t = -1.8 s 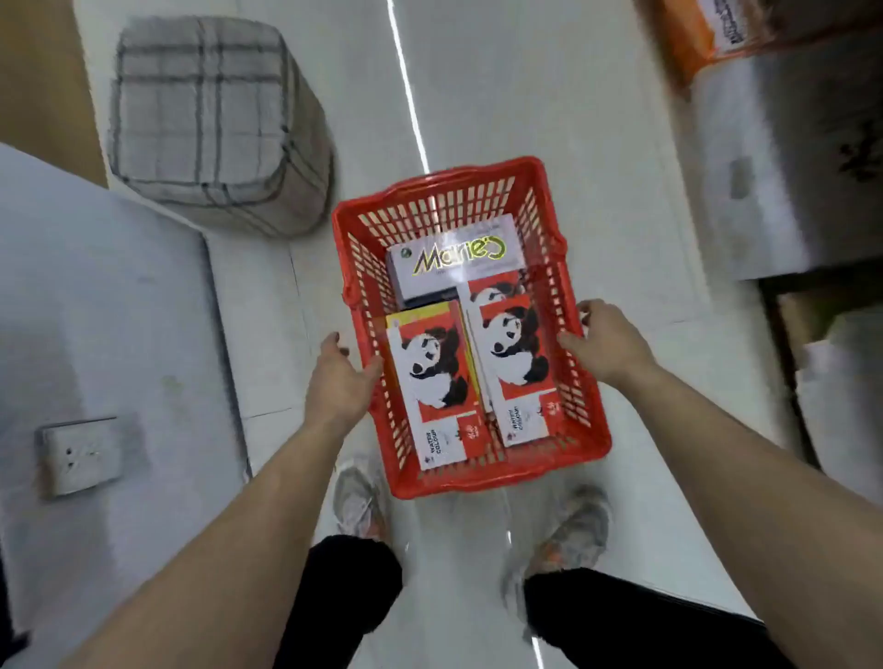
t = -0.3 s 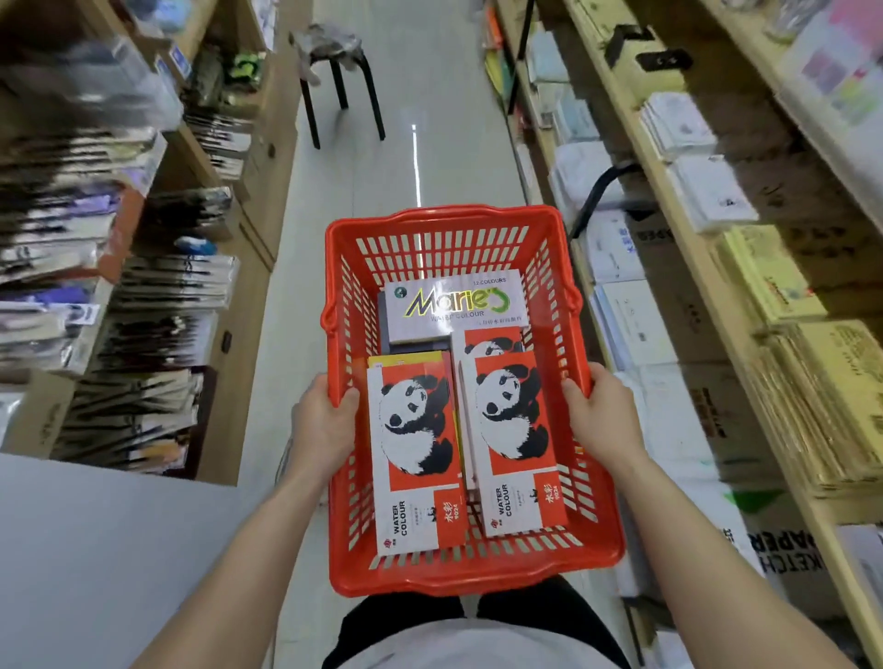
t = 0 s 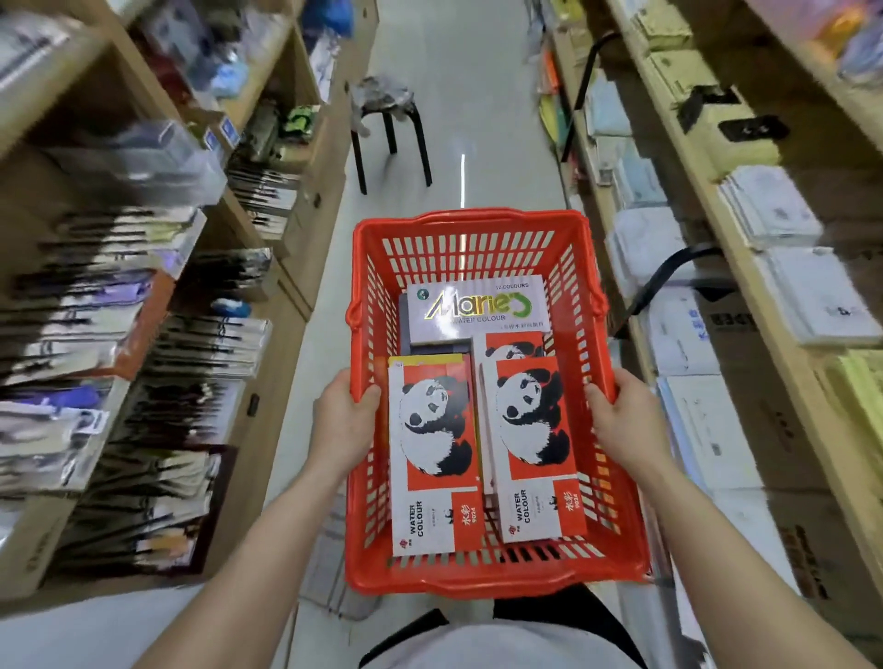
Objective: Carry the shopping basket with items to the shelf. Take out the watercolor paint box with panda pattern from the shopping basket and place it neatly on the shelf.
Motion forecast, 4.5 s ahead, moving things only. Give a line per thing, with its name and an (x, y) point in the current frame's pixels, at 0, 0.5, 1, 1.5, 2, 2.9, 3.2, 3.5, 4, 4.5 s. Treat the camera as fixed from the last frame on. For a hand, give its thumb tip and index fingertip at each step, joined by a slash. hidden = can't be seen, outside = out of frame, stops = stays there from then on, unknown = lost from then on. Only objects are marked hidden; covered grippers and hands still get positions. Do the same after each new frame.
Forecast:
red plastic shopping basket: (488, 400) (456, 185) (406, 65) (386, 25) (378, 44) (380, 52) stops
panda watercolour boxes: (436, 455) (436, 455) (436, 455) (436, 455) (436, 455) (359, 47) (362, 61) (365, 59) (360, 31) (339, 13)
panda watercolour boxes: (533, 441) (533, 441) (533, 441) (533, 441) (533, 441) (533, 441) (533, 441) (533, 441) (397, 66) (390, 71)
left hand: (374, 383)/(378, 380) (376, 161)/(380, 160) (344, 38)/(348, 32) (337, 5)/(340, 1) (339, 30)/(340, 31) (362, 46)/(346, 46) (361, 57)/(352, 67) (363, 59)/(352, 63) (358, 28)/(346, 32) (337, 21)/(325, 2)
right hand: (589, 382)/(588, 376) (521, 145)/(519, 148) (455, 33)/(454, 39) outside/(424, 5) (407, 23)/(408, 27) (374, 41)/(374, 45) (371, 43)/(372, 50) (372, 46)/(370, 49) (389, 42)/(394, 42) (375, 45)/(400, 51)

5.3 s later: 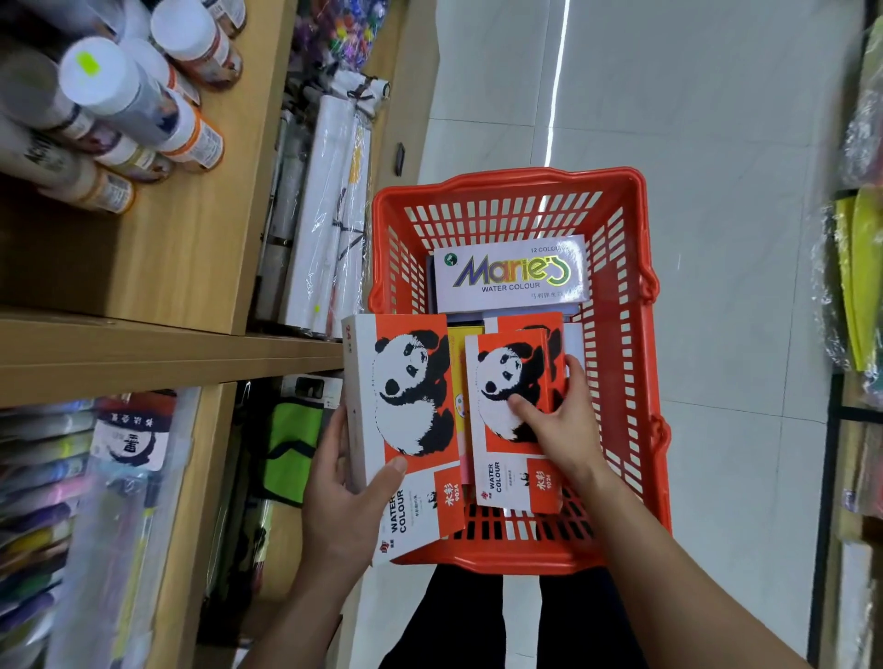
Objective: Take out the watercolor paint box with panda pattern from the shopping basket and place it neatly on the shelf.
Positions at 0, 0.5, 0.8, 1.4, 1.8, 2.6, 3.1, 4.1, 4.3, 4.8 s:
panda watercolour boxes: (406, 432) (385, 484) outside hidden hidden hidden hidden hidden hidden hidden
panda watercolour boxes: (516, 415) (566, 429) (560, 444) hidden hidden hidden hidden hidden hidden hidden
left hand: (401, 460)/(349, 408) (394, 489)/(341, 449) outside/(205, 600) unknown
right hand: (508, 398)/(551, 358) (568, 416)/(613, 354) (565, 462)/(612, 317) unknown

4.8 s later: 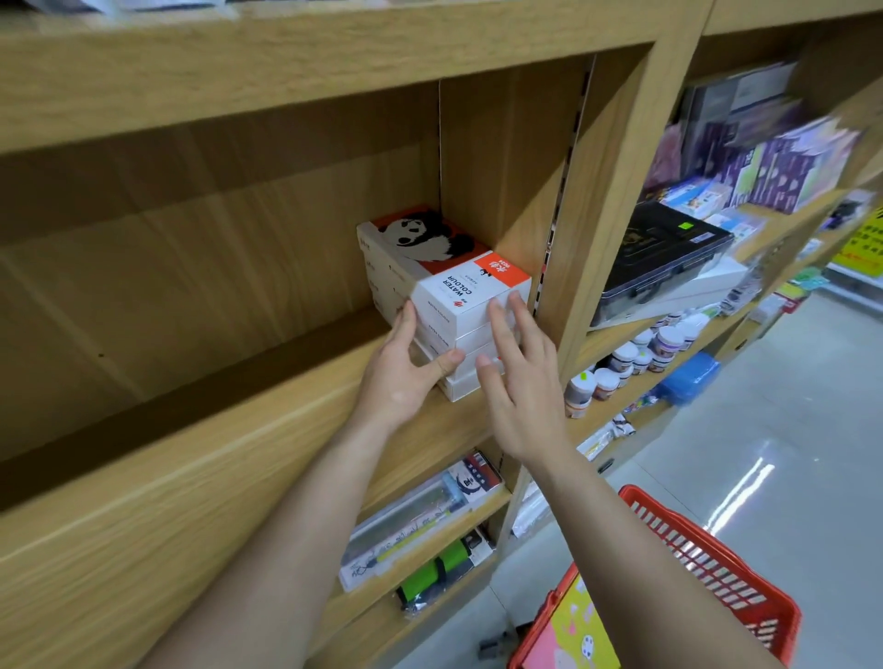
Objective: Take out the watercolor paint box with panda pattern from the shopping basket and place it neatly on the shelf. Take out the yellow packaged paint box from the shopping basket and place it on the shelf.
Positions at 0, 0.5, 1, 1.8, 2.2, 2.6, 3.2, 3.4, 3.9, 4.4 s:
panda watercolour boxes: (448, 345) (466, 351) stops
stack of yellow and pink paint boxes: (577, 639) (577, 639) (577, 639) (587, 633) (586, 636) (586, 635) (587, 635) (591, 631) (595, 630) (664, 595)
left hand: (463, 350)/(412, 294) (559, 555)/(554, 539) (588, 595)/(572, 560) (586, 575)/(595, 542) (590, 576)/(594, 543) (587, 579)/(591, 543) (584, 577)/(588, 543) (585, 577)/(589, 544) (587, 577)/(589, 544) (627, 607)/(612, 549)
right hand: (485, 352)/(499, 297) (653, 536)/(660, 519) (645, 634)/(659, 627) (592, 603)/(611, 605) (591, 609)/(613, 601) (591, 607)/(607, 601) (588, 608)/(595, 593) (596, 606)/(601, 590) (594, 616)/(602, 599) (669, 608)/(675, 573)

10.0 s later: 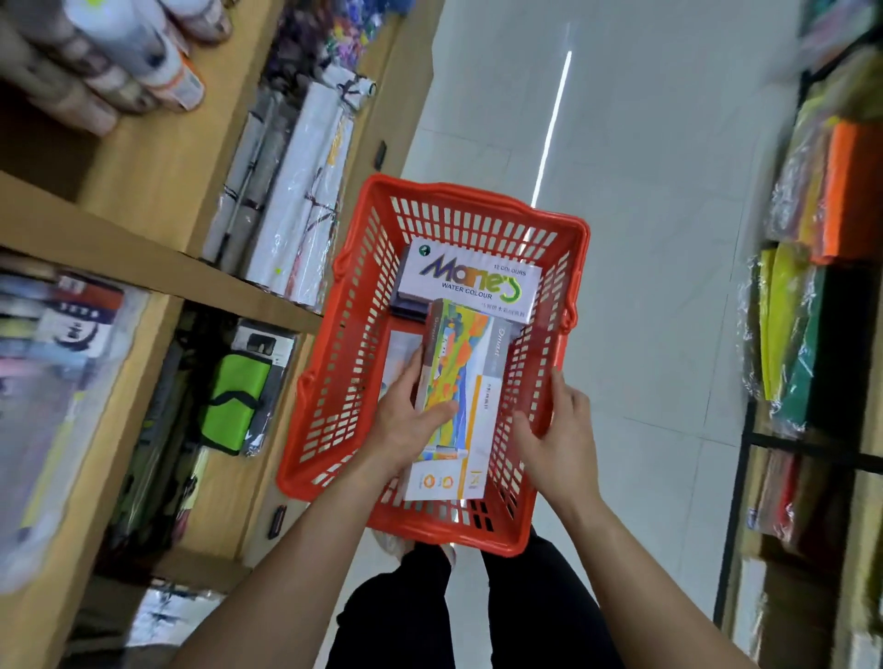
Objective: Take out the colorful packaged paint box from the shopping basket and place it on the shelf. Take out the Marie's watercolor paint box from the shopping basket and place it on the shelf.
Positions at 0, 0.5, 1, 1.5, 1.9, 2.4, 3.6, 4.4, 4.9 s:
stack of colourful white paint boxes: (457, 400) (27, 555) hidden hidden hidden hidden hidden hidden hidden
stack of Marie's watercolour boxes: (468, 283) (468, 283) (468, 283) (468, 283) (468, 283) (468, 283) (468, 283) (446, 297) (442, 320)
left hand: (455, 403)/(426, 347) (13, 565)/outside unknown
right hand: (521, 412)/(544, 358) (83, 545)/(99, 363) unknown

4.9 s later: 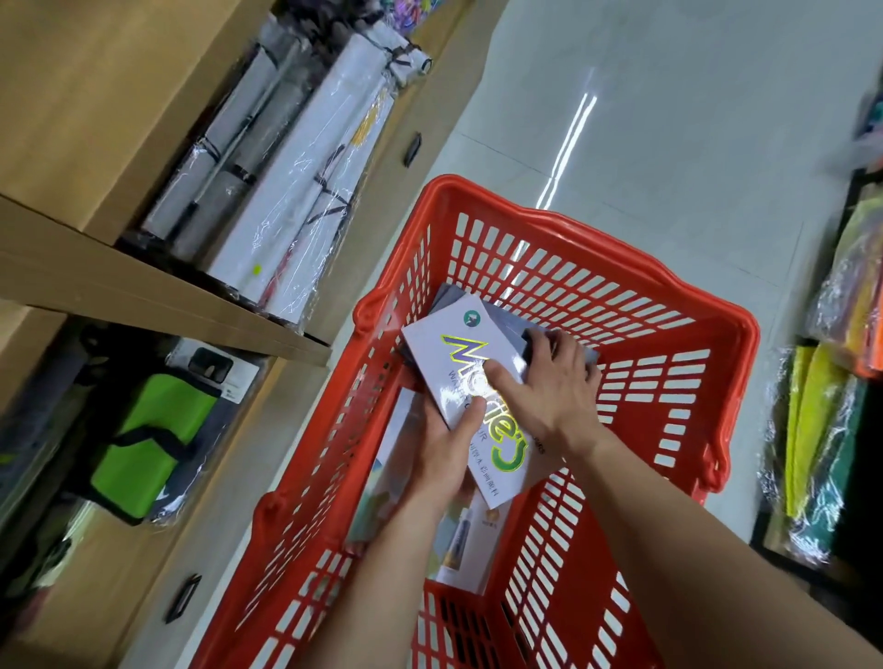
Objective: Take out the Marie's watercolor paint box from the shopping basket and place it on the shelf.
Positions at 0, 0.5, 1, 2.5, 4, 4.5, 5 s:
stack of Marie's watercolour boxes: (486, 396) (483, 398) (482, 400) (494, 414) hidden hidden hidden
left hand: (485, 402)/(456, 377) (469, 406)/(451, 383) (466, 403)/(449, 382) (481, 423)/(470, 392) unknown
right hand: (489, 360)/(531, 342) (485, 360)/(540, 334) (493, 347)/(530, 347) (493, 387)/(513, 341) unknown

